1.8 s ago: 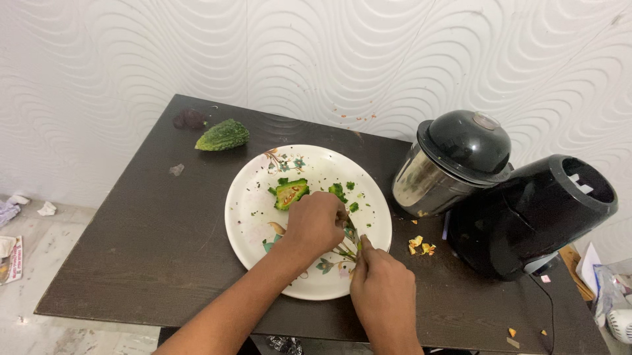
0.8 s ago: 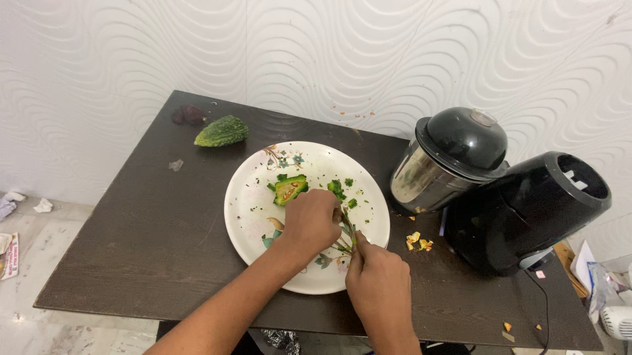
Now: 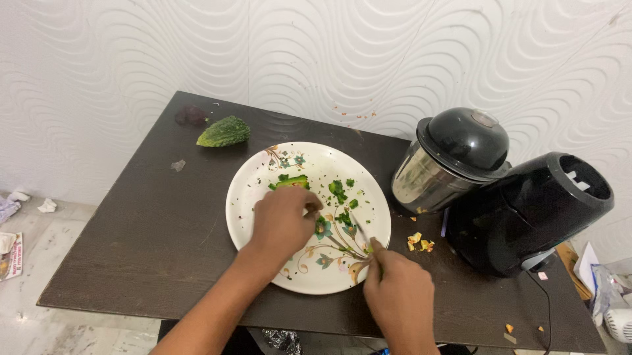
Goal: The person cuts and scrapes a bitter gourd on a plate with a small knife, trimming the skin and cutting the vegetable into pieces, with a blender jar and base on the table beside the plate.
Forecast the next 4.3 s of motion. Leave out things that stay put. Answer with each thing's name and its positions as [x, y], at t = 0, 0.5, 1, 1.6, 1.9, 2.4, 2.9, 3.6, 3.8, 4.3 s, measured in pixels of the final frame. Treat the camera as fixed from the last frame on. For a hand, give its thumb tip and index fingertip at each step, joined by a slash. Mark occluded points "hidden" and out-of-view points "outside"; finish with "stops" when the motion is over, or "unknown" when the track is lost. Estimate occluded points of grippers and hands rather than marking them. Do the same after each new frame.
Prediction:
small knife with green handle: [366, 241] [362, 243] [340, 244] [354, 250] [337, 246] [355, 249] [347, 249] [384, 240] [382, 237] [378, 235]
small bitter gourd piece: [320, 225] [324, 227] [325, 228] [320, 225] [326, 228] [318, 227] [326, 226] [333, 220] [336, 218] [341, 214]
left hand: [315, 213]/[319, 208] [301, 228]/[300, 223] [325, 228]/[322, 224] [311, 223]/[315, 214] [312, 228]/[317, 227] [308, 222]/[313, 220] [312, 225]/[314, 225] [337, 208]/[342, 213] [341, 212]/[345, 210] [342, 209]/[342, 210]
right hand: [375, 260]/[372, 243] [364, 254]/[365, 234] [347, 260]/[347, 242] [357, 263]/[358, 244] [342, 259]/[342, 246] [359, 261]/[358, 243] [353, 262]/[352, 240] [389, 253]/[388, 238] [387, 247]/[387, 234] [387, 245]/[386, 232]

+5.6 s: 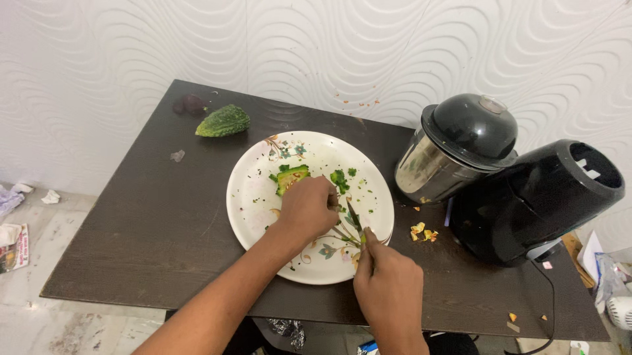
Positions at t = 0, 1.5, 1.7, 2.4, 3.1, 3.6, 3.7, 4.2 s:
small knife with green handle: [359, 230] [359, 241] [355, 228] [363, 237] [350, 229] [354, 244] [358, 246] [345, 228]
small bitter gourd piece: [338, 208] [336, 216] [335, 214] [334, 214] [336, 217] [332, 220] stops
left hand: [331, 209]/[332, 207] [326, 213]/[328, 211] [325, 212]/[326, 212] [325, 211]/[327, 210] [326, 209]/[329, 208] [323, 207]/[329, 206] [313, 209]/[322, 204] [323, 207]/[322, 207]
right hand: [365, 249]/[365, 230] [366, 257]/[366, 234] [361, 245]/[361, 224] [366, 251]/[369, 234] [355, 239]/[356, 226] [358, 257]/[360, 239] [362, 258]/[364, 238] [351, 244]/[351, 224]

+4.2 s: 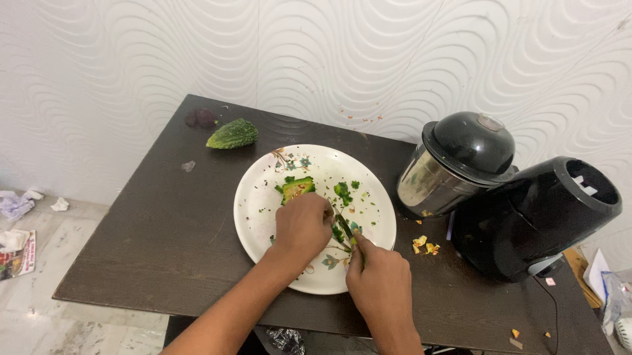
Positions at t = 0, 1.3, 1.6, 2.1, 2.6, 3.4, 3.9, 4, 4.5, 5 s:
small knife with green handle: [350, 236] [363, 239] [359, 239] [375, 245] [362, 261] [354, 247] [367, 259] [378, 263] [365, 248] [360, 249]
small bitter gourd piece: [335, 228] [351, 223] [350, 223] [346, 220] [343, 235] [343, 233] [336, 231] [334, 229] [324, 225] [342, 220]
left hand: [328, 216]/[328, 216] [340, 221]/[341, 220] [339, 224]/[341, 225] [338, 214]/[345, 212] [333, 230]/[340, 227] [335, 241]/[337, 236] [328, 231]/[337, 225] [322, 228]/[335, 221] [309, 227]/[315, 223] [349, 228]/[341, 214]
right hand: [356, 251]/[355, 233] [366, 250]/[368, 235] [361, 250]/[364, 237] [381, 261]/[380, 242] [366, 272]/[369, 254] [356, 258]/[360, 248] [373, 275]/[373, 251] [386, 278]/[385, 259] [379, 264]/[373, 247] [361, 258]/[368, 244]

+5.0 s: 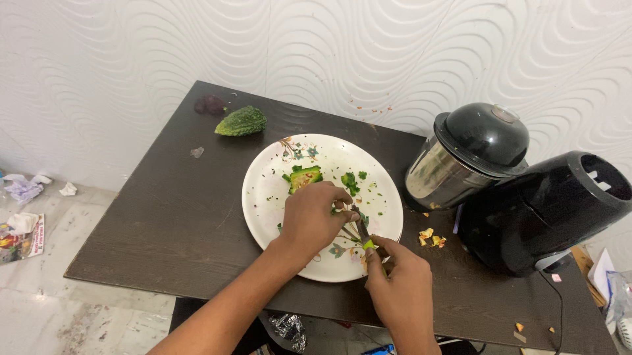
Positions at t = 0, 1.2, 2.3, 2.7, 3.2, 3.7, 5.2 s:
small knife with green handle: [365, 239] [369, 260] [359, 235] [345, 232] [370, 238] [348, 225] [363, 248]
small bitter gourd piece: [348, 210] [355, 229] [335, 213] [334, 213] [336, 214] [340, 213] [334, 216]
left hand: [355, 218]/[347, 204] [346, 237]/[349, 236] [321, 212]/[324, 211] [321, 217]/[321, 215] [325, 209]/[329, 206] [330, 208]/[334, 205] [328, 203]/[330, 200]
right hand: [366, 248]/[373, 234] [373, 275]/[374, 268] [367, 246]/[367, 234] [348, 240]/[351, 232] [378, 252]/[380, 240] [351, 236]/[352, 236] [371, 260]/[370, 246]

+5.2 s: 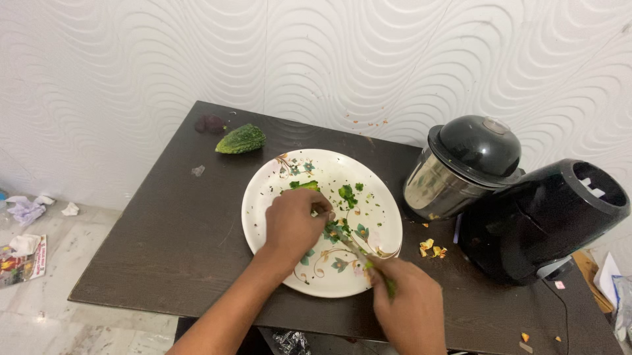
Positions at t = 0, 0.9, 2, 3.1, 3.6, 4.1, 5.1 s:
small knife with green handle: [363, 258] [384, 244] [394, 235] [353, 244] [349, 242] [351, 252] [341, 242]
left hand: [328, 215]/[329, 211] [321, 197]/[336, 188] [335, 189]/[339, 192] [323, 221]/[329, 219] [321, 227]/[325, 223] stops
right hand: [372, 271]/[370, 257] [392, 254]/[392, 242] [397, 243]/[399, 235] [358, 255]/[361, 243] [351, 253]/[354, 243] [355, 265]/[356, 250] [344, 254]/[344, 246]

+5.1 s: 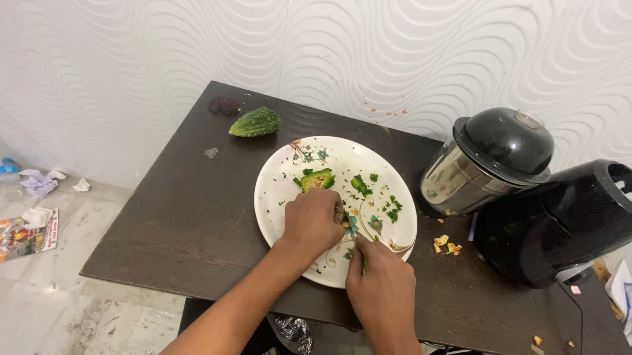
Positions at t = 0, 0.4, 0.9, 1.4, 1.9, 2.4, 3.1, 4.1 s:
small knife with green handle: [354, 237] [361, 240] [356, 237] [362, 244] [349, 238] [373, 245] [368, 243] [363, 255]
left hand: [333, 222]/[334, 219] [333, 219]/[337, 212] [332, 225]/[333, 222] [332, 223]/[334, 216] [331, 220]/[330, 219] [355, 219]/[348, 213] [326, 212]/[328, 204] [323, 212]/[332, 203]
right hand: [357, 250]/[357, 241] [364, 252]/[364, 245] [359, 252]/[361, 242] [366, 257]/[367, 246] [354, 253]/[356, 246] [378, 266]/[375, 250] [379, 263]/[379, 250] [372, 271]/[369, 256]

